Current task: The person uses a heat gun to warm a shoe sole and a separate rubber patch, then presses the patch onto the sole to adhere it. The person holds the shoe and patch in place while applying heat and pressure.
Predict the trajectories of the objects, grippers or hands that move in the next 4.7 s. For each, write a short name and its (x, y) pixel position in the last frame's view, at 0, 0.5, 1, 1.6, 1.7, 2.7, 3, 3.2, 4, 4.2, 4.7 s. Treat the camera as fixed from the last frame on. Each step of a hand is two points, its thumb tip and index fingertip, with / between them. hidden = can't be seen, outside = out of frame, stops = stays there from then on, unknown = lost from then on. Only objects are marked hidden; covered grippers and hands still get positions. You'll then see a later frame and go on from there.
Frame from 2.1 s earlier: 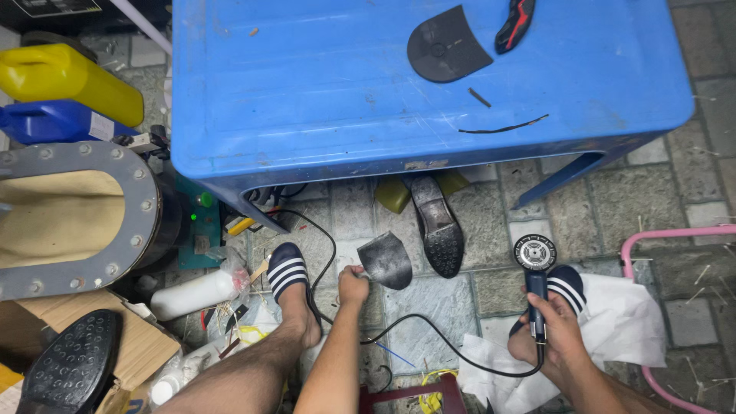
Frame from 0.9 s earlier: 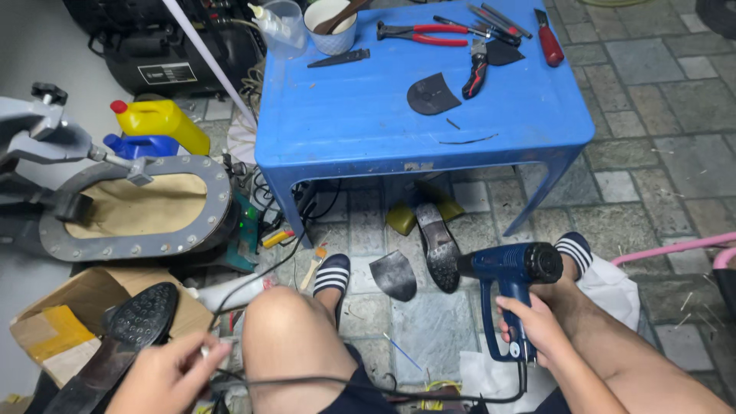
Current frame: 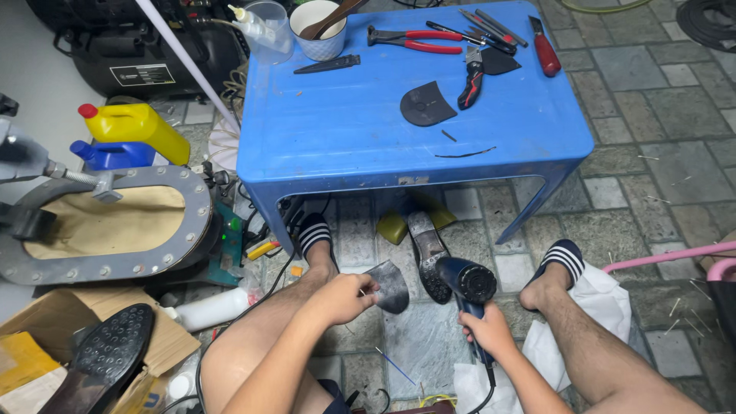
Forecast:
dark blue heat gun: (470, 290) (481, 291) (471, 293) (483, 289) (474, 286) (437, 303) (412, 283) (407, 283) (395, 281) (391, 290) (417, 310)
left hand: (376, 299)/(373, 287) (384, 287)/(383, 272) (408, 314)/(406, 298) (345, 269)/(339, 256) (332, 262)/(327, 250) (348, 281)/(343, 265) (350, 280)/(343, 264) (348, 280)/(341, 262) (320, 236)/(319, 228) (326, 240)/(325, 231) (287, 209)/(300, 219)
right hand: (463, 315)/(468, 308) (466, 310)/(470, 310) (469, 310)/(462, 307) (464, 299)/(467, 308) (457, 298)/(461, 305) (423, 318)/(427, 324) (402, 298)/(411, 284) (398, 300)/(412, 282) (383, 295)/(390, 300) (381, 306)/(386, 310) (408, 327)/(416, 333)

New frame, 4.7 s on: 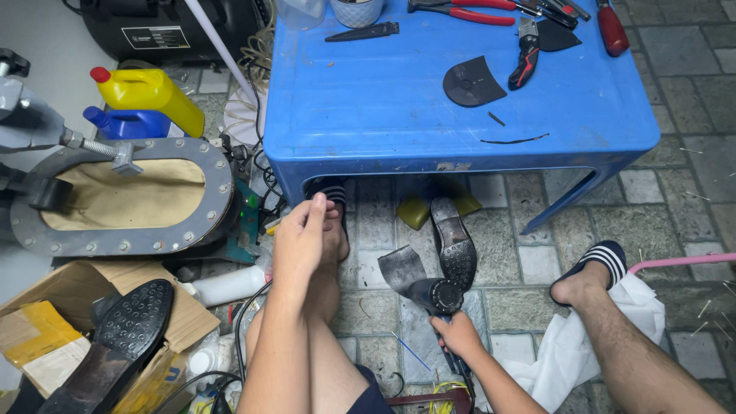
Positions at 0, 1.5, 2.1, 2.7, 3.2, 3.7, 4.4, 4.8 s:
dark blue heat gun: (440, 301) (418, 268) (427, 299) (446, 273) (421, 269) (428, 293) (448, 284) (442, 259)
left hand: (321, 195)/(333, 206) (362, 195)/(366, 210) (368, 201)/(369, 215) (367, 202)/(369, 214) (367, 200)/(369, 215) (371, 202)/(371, 218) (373, 205)/(372, 220) (376, 205)/(374, 218)
right hand: (431, 318)/(438, 324) (409, 283)/(415, 287) (420, 317)/(427, 319) (433, 289)/(442, 298) (410, 286)/(417, 288) (422, 311)/(429, 314) (441, 300)/(448, 306) (430, 275)/(437, 285)

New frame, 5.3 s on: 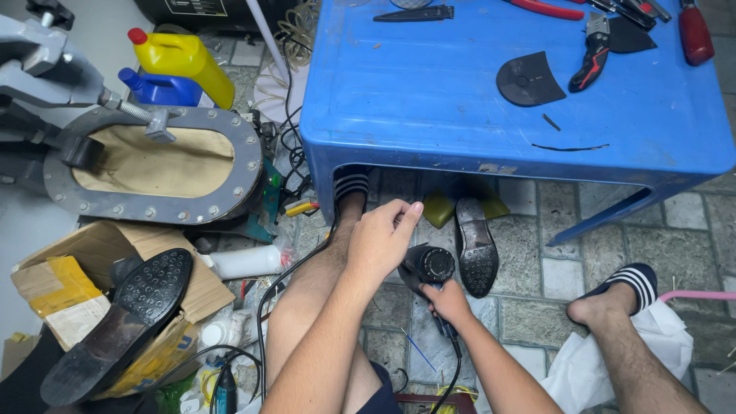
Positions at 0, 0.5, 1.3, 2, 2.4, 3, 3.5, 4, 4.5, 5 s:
dark blue heat gun: (432, 271) (441, 304) (460, 299) (464, 278) (447, 266) (443, 299) (460, 302) (465, 308) (466, 275) (444, 266)
left hand: (417, 206)/(412, 217) (416, 208)/(410, 219) (419, 217)/(411, 221) (423, 218)/(415, 221) (425, 220)/(416, 223) (429, 222)/(420, 226) stops
right hand: (421, 287)/(426, 293) (440, 323)/(450, 310) (452, 318)/(458, 323) (453, 293)/(460, 299) (433, 281)/(437, 288) (435, 317)/(441, 321) (450, 320)/(457, 325) (453, 324)/(459, 329) (453, 289)/(461, 301) (427, 279)/(430, 284)

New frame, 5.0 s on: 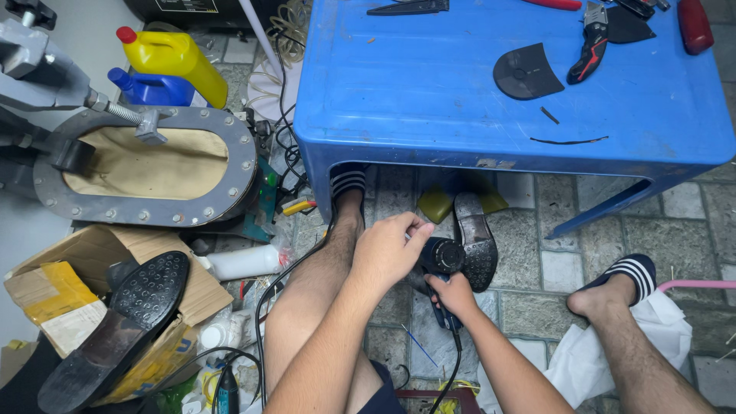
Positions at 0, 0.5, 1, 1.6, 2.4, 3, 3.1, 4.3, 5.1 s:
dark blue heat gun: (444, 263) (438, 286) (455, 285) (444, 282) (449, 285) (455, 267) (452, 264) (445, 263) (443, 285)
left hand: (430, 226)/(421, 229) (431, 229)/(420, 232) (432, 230)/(421, 234) (433, 230)/(421, 232) (430, 239)/(419, 239) (430, 242)/(419, 243) (431, 241)/(419, 242) (423, 242)/(413, 241) (422, 244)/(413, 244)
right hand: (427, 277)/(431, 281) (428, 304)/(435, 307) (441, 300)/(445, 307) (432, 296)/(439, 300) (442, 304)/(448, 307) (442, 280)/(448, 285) (438, 278)/(443, 281) (427, 275)/(431, 282) (432, 306)/(440, 308)

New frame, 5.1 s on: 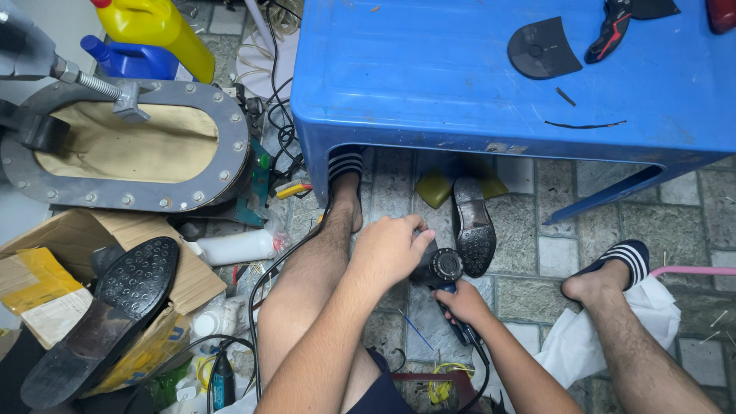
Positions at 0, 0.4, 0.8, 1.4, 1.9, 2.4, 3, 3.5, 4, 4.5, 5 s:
dark blue heat gun: (445, 273) (462, 248) (440, 250) (464, 244) (442, 269) (479, 284) (496, 275) (468, 243) (463, 272) (488, 281) (475, 255)
left hand: (432, 234)/(421, 233) (433, 236)/(423, 234) (434, 234)/(423, 232) (436, 236)/(424, 234) (417, 221)/(409, 220) (401, 240)/(416, 240) (415, 246)/(430, 248) (395, 196)/(402, 197) (411, 239)/(401, 219) (433, 280)/(419, 239) (427, 271)/(417, 236)
right hand: (434, 293)/(442, 295) (449, 265)/(458, 265) (425, 268)/(432, 271) (449, 258)/(456, 263) (436, 292)/(442, 291) (471, 306)/(475, 310) (485, 297)/(489, 305) (454, 259)/(460, 271) (454, 289)/(460, 294) (475, 296)/(476, 301) (463, 270)/(467, 283)

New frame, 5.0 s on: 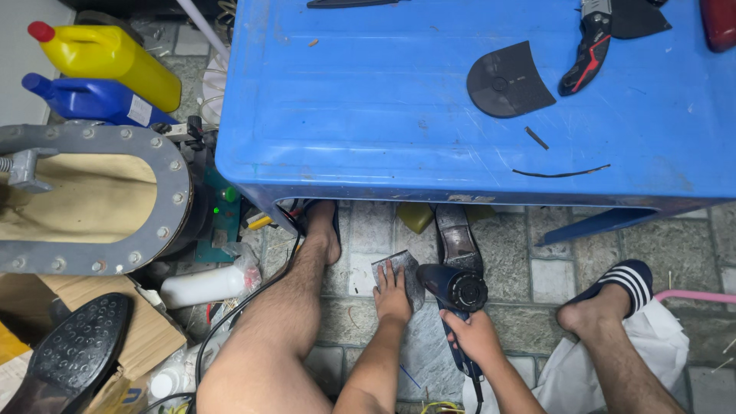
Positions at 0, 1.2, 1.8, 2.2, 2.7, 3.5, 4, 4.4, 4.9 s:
dark blue heat gun: (457, 296) (460, 338) (465, 328) (453, 313) (445, 307) (398, 310) (437, 309) (423, 279) (425, 292)
left hand: (409, 304)/(398, 265) (397, 275)/(406, 274) (406, 283)/(416, 286) (368, 270)/(379, 277) (379, 247)/(369, 246) (341, 334)/(342, 326) (346, 349)/(340, 340) stops
right hand: (443, 314)/(448, 327) (449, 362)/(457, 369) (451, 347)/(458, 359) (437, 333)/(440, 340) (432, 326)/(445, 325) (390, 334)/(401, 332) (426, 332)/(440, 329) (411, 302)/(422, 302) (416, 317)/(427, 314)

